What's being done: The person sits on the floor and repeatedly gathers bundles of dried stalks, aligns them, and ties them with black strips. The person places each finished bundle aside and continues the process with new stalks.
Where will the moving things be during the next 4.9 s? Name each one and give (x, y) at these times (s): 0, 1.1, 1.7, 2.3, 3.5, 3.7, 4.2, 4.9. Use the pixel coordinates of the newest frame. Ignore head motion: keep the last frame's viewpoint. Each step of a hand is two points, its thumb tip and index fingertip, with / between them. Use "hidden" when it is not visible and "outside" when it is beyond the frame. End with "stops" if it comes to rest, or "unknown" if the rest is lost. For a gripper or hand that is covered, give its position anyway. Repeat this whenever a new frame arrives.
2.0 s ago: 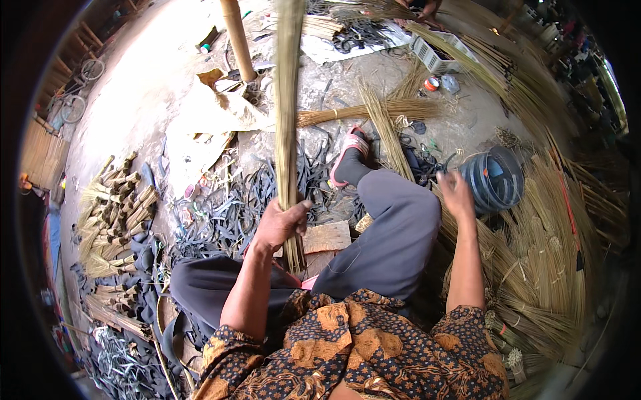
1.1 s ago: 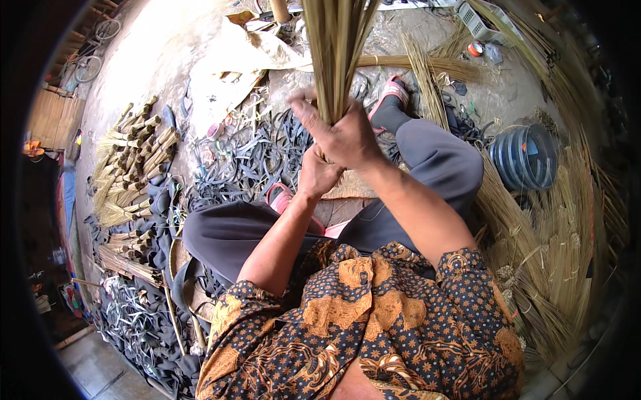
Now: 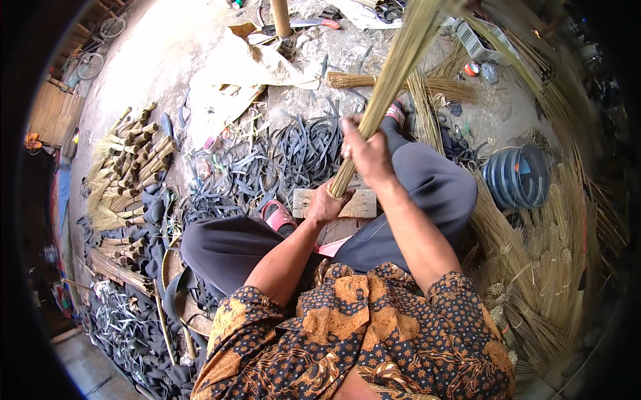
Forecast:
bundle of dried stalks: (389, 88) (426, 47) (302, 34) (297, 47) (342, 57) (376, 87) (369, 90) (345, 89)
black rubber strip: hidden hidden hidden hidden (298, 130) (329, 147) (313, 134) (310, 126)
left hand: (353, 192)/(346, 188) (359, 182)/(344, 167) (278, 109)/(267, 107) (259, 116)/(251, 113) (292, 137)/(283, 127) (319, 175)/(316, 165) (316, 150)/(313, 141) (310, 130)/(304, 121)
right hand: (341, 128)/(337, 126) (353, 112)/(350, 113) (341, 151)/(342, 158) (333, 155)/(332, 153) (316, 150)/(314, 157) (336, 142)/(332, 140) (323, 131)/(332, 130) (321, 139)/(318, 147)

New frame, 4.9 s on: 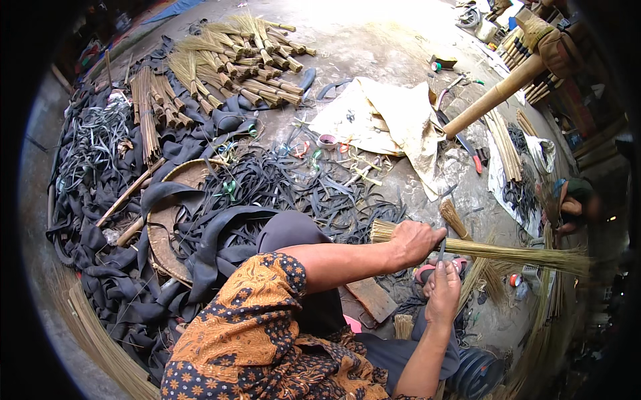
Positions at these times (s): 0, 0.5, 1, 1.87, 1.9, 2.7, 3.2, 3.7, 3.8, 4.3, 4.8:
bundle of dried stalks: (476, 249) (494, 259) (505, 259) (514, 270) (515, 268) (517, 271) (499, 272) (498, 244) (498, 234) (493, 204) (490, 214)
black rubber strip: (442, 250) (450, 263) (444, 266) (452, 266) (454, 263) (453, 273) (446, 259) (446, 254) (452, 252) (455, 227) (453, 233)
left hand: (430, 245)/(433, 235) (437, 279)/(435, 272) (433, 285)/(429, 280) (438, 283)/(441, 265) (439, 280)/(441, 260) (458, 276)/(444, 281) (437, 269)/(433, 253) (445, 261)/(436, 249) (456, 258)/(443, 254) (455, 232)/(451, 235) (453, 240)/(449, 241)
right hand: (439, 265)/(431, 265) (448, 279)/(446, 266) (450, 277)/(449, 261) (460, 273)/(458, 257) (460, 271)/(457, 256) (448, 299)/(445, 297) (458, 269)/(468, 254) (457, 267)/(461, 268) (458, 265)/(462, 267) (454, 248)/(465, 247) (462, 245)/(472, 244)

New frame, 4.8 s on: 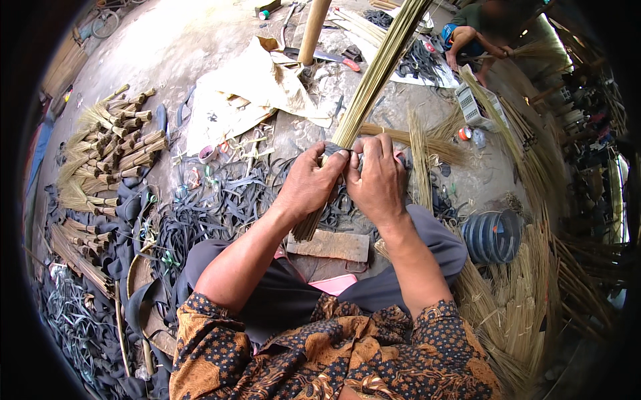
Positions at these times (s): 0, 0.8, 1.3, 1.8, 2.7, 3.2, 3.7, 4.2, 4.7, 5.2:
bundle of dried stalks: (361, 105) (320, 115) (326, 103) (344, 110) (271, 146) (282, 145) (143, 115) hidden hidden hidden
black rubber strip: (337, 151) (339, 212) (355, 218) (364, 218) hidden hidden hidden hidden hidden hidden
left hand: (342, 158)/(343, 159) (362, 164)/(357, 158) (377, 159)/(363, 153) (397, 160)/(379, 159) (330, 202)/(323, 214) (320, 217)/(312, 216) (187, 144)/(174, 155) (212, 120)/(212, 124) (241, 134)/(239, 135) (250, 124)/(250, 128)
right hand: (354, 155)/(362, 148) (330, 254)/(333, 254) (335, 253)/(340, 255) (335, 235)/(344, 231) (365, 222)/(358, 224) (357, 230)/(353, 234) (362, 233)/(360, 234) (384, 226)/(380, 224) (472, 252)/(472, 249) (478, 288)/(479, 285)

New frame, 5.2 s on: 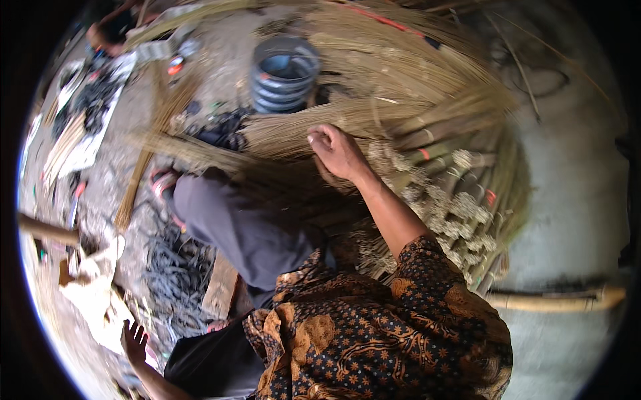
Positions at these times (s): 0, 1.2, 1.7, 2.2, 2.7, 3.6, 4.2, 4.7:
bundle of dried stalks: hidden (474, 160) (467, 160) (385, 77) (135, 185) (168, 173) (117, 254) (171, 243)
left hand: (122, 324)/(126, 319) (126, 299)/(129, 300) (125, 292)/(127, 291) (129, 240)/(130, 229) (160, 169)/(164, 175) (143, 274)/(136, 271) (172, 273)/(175, 277) (216, 258)/(218, 258)
right hand: (312, 140)/(313, 132) (465, 148)/(468, 162) (481, 159)/(470, 149) (354, 149)/(335, 141) (233, 261)/(226, 253) (255, 31)/(238, 39) (165, 253)/(172, 246) (199, 266)/(208, 264)

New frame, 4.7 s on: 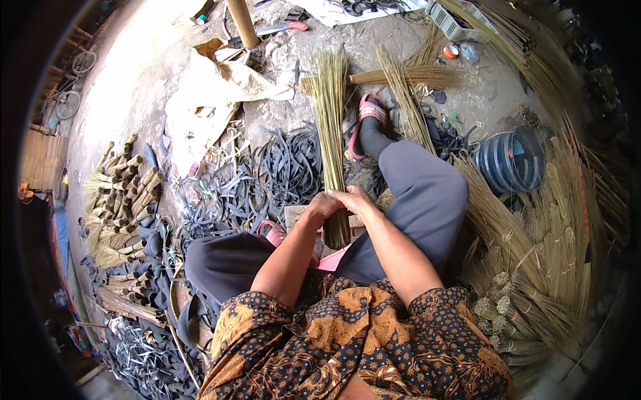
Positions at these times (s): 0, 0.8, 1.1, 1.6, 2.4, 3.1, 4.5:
bundle of dried stalks: (332, 150) (334, 155) (334, 155) (333, 155) (321, 148) (368, 120) (357, 110)
thin bunch of green stalks: hidden hidden hidden hidden (485, 111) (415, 104) (415, 104)
left hand: (347, 201)/(344, 201) (339, 197)/(342, 196) (338, 197)/(342, 196) (337, 196)/(340, 197) (334, 191)/(329, 194) (368, 196)/(359, 196) (343, 203)/(335, 200)
right hand: (330, 189)/(333, 195) (337, 188)/(336, 191) (338, 188)/(337, 191) (339, 187)/(338, 191) (469, 149)/(472, 153) (469, 146)/(464, 124) (327, 138)/(323, 140)

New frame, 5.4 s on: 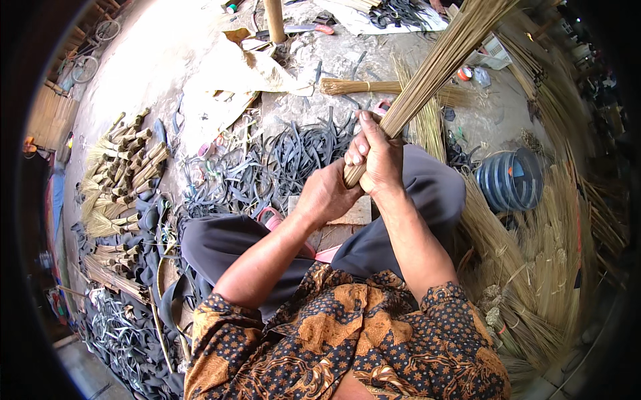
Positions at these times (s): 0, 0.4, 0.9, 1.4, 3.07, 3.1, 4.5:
bundle of dried stalks: (413, 98) (348, 56) (297, 62) (301, 61) (381, 93) (382, 94) (389, 92)
black rubber strip: hidden hidden (326, 178) (319, 147) (318, 150) stops
left hand: (364, 186)/(350, 173) (306, 127)/(295, 118) (267, 121)/(256, 118) (269, 123)/(255, 122) (329, 164)/(317, 160) (328, 162)/(316, 160) (335, 169)/(321, 160)
right hand: (365, 114)/(358, 117) (356, 95)/(338, 95) (322, 175)/(328, 179) (324, 147)/(324, 144) (336, 148)/(343, 143) (330, 145)/(337, 141) (352, 149)/(354, 146)

